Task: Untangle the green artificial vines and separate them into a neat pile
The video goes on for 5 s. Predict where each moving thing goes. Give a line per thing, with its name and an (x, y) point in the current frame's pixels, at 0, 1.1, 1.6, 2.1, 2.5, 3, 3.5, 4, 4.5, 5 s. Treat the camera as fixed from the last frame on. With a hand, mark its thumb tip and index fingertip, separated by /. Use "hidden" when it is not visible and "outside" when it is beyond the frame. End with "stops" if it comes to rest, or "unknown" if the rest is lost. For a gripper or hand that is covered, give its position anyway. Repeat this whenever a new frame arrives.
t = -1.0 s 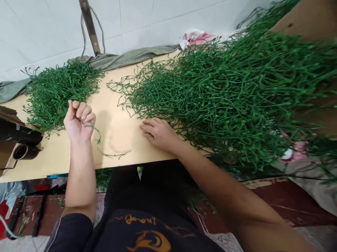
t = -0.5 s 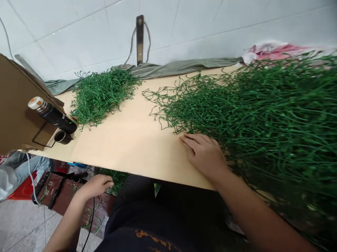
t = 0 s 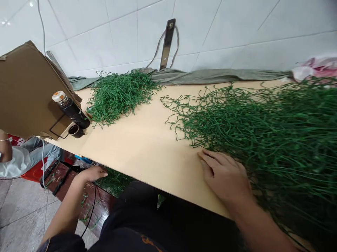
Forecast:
small clump of green vines: hidden hidden hidden hidden hidden hidden hidden (148, 117) (161, 117) (155, 109)
right hand: (204, 159)/(200, 154) (174, 206)/(161, 181) unknown

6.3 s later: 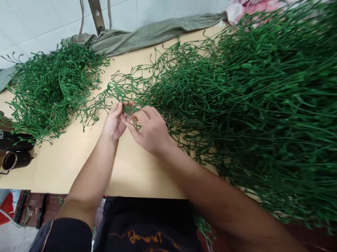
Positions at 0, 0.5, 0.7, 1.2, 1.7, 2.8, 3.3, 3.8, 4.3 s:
right hand: (130, 120)/(133, 119) (135, 120)/(136, 124) (131, 127)/(135, 134) (168, 96)/(177, 84) (130, 123)/(134, 127) (141, 106)/(137, 108) (129, 127)/(135, 129) (158, 96)/(149, 102) (134, 115)/(138, 122)

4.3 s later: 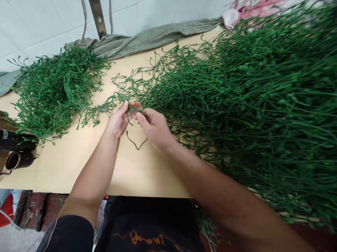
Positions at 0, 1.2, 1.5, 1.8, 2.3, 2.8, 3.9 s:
small bundle of green vine sprigs: (132, 111) (128, 109) (132, 109) (135, 110) (129, 117) (130, 110) (136, 115)
left hand: (128, 102)/(133, 105) (123, 101)/(129, 103) (129, 102)/(135, 103) (132, 102)/(143, 104) (122, 102)/(128, 106) (122, 101)/(129, 106) (137, 104)/(139, 114)
right hand: (135, 114)/(140, 122) (161, 97)/(166, 88) (133, 118)/(134, 115) (138, 114)/(138, 124) (134, 128)/(136, 135) (186, 80)/(157, 93) (167, 93)/(173, 84)

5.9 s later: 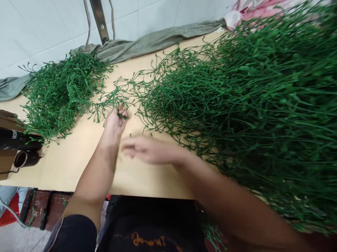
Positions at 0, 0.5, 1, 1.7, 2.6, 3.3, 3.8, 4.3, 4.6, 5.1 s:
small bundle of green vine sprigs: (121, 115) (129, 117) (122, 115) (137, 117) (124, 115) (129, 116) (131, 115) (134, 114) (134, 117) (133, 118)
left hand: (119, 107)/(118, 109) (131, 105)/(130, 110) (119, 105)/(120, 108) (137, 106)/(134, 113) (123, 100)/(124, 112) (129, 110)/(126, 112) (133, 106)/(134, 111) (130, 104)/(135, 107) (135, 104)/(135, 110) (132, 103)/(136, 109)
right hand: (128, 154)/(135, 159) (133, 118)/(136, 122) (121, 142)/(132, 147) (137, 117)/(141, 121) (179, 86)/(176, 88) (134, 127)/(141, 133) (142, 110)/(148, 119) (142, 117)/(147, 122) (137, 122)/(136, 126) (145, 113)/(143, 115)

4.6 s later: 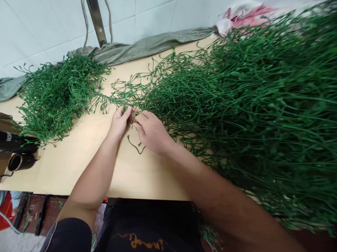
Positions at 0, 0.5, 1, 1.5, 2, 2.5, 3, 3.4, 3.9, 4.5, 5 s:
small bundle of green vine sprigs: (132, 118) (130, 119) (130, 120) (121, 114) (130, 115) (134, 119) (132, 124) (133, 122) (135, 123) (132, 127) (127, 118)
left hand: (133, 105)/(133, 111) (130, 104)/(134, 111) (125, 103)/(126, 110) (116, 104)/(124, 106) (124, 102)/(139, 106) (137, 110)/(140, 111) (136, 112)/(138, 115) (133, 106)/(136, 110) (137, 107)/(137, 116) (138, 109)/(136, 118) (126, 105)/(127, 113)
right hand: (135, 124)/(134, 128) (142, 115)/(141, 117) (137, 117)/(137, 128) (156, 104)/(164, 89) (133, 122)/(136, 120) (138, 119)/(136, 109) (137, 117)/(134, 115) (136, 116)/(132, 118) (137, 115)/(139, 126) (137, 117)/(137, 130) (114, 158)/(124, 165)

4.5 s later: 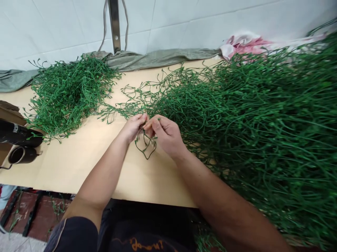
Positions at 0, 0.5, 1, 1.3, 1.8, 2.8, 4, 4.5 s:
small bundle of green vine sprigs: (143, 130) (136, 121) (135, 121) (139, 122) (139, 122) (137, 119) (129, 108) (131, 111)
left hand: (149, 114)/(146, 122) (137, 108)/(137, 117) (129, 108)/(138, 112) (134, 110)/(142, 114) (135, 111)/(137, 115) (132, 110)/(138, 114) (126, 104)/(133, 108) (130, 105)/(138, 109)
right hand: (151, 120)/(148, 133) (127, 157)/(135, 166) (166, 114)/(177, 94) (144, 124)/(143, 127) (146, 125)/(139, 125) (172, 107)/(164, 114) (133, 156)/(130, 158) (144, 121)/(140, 120)

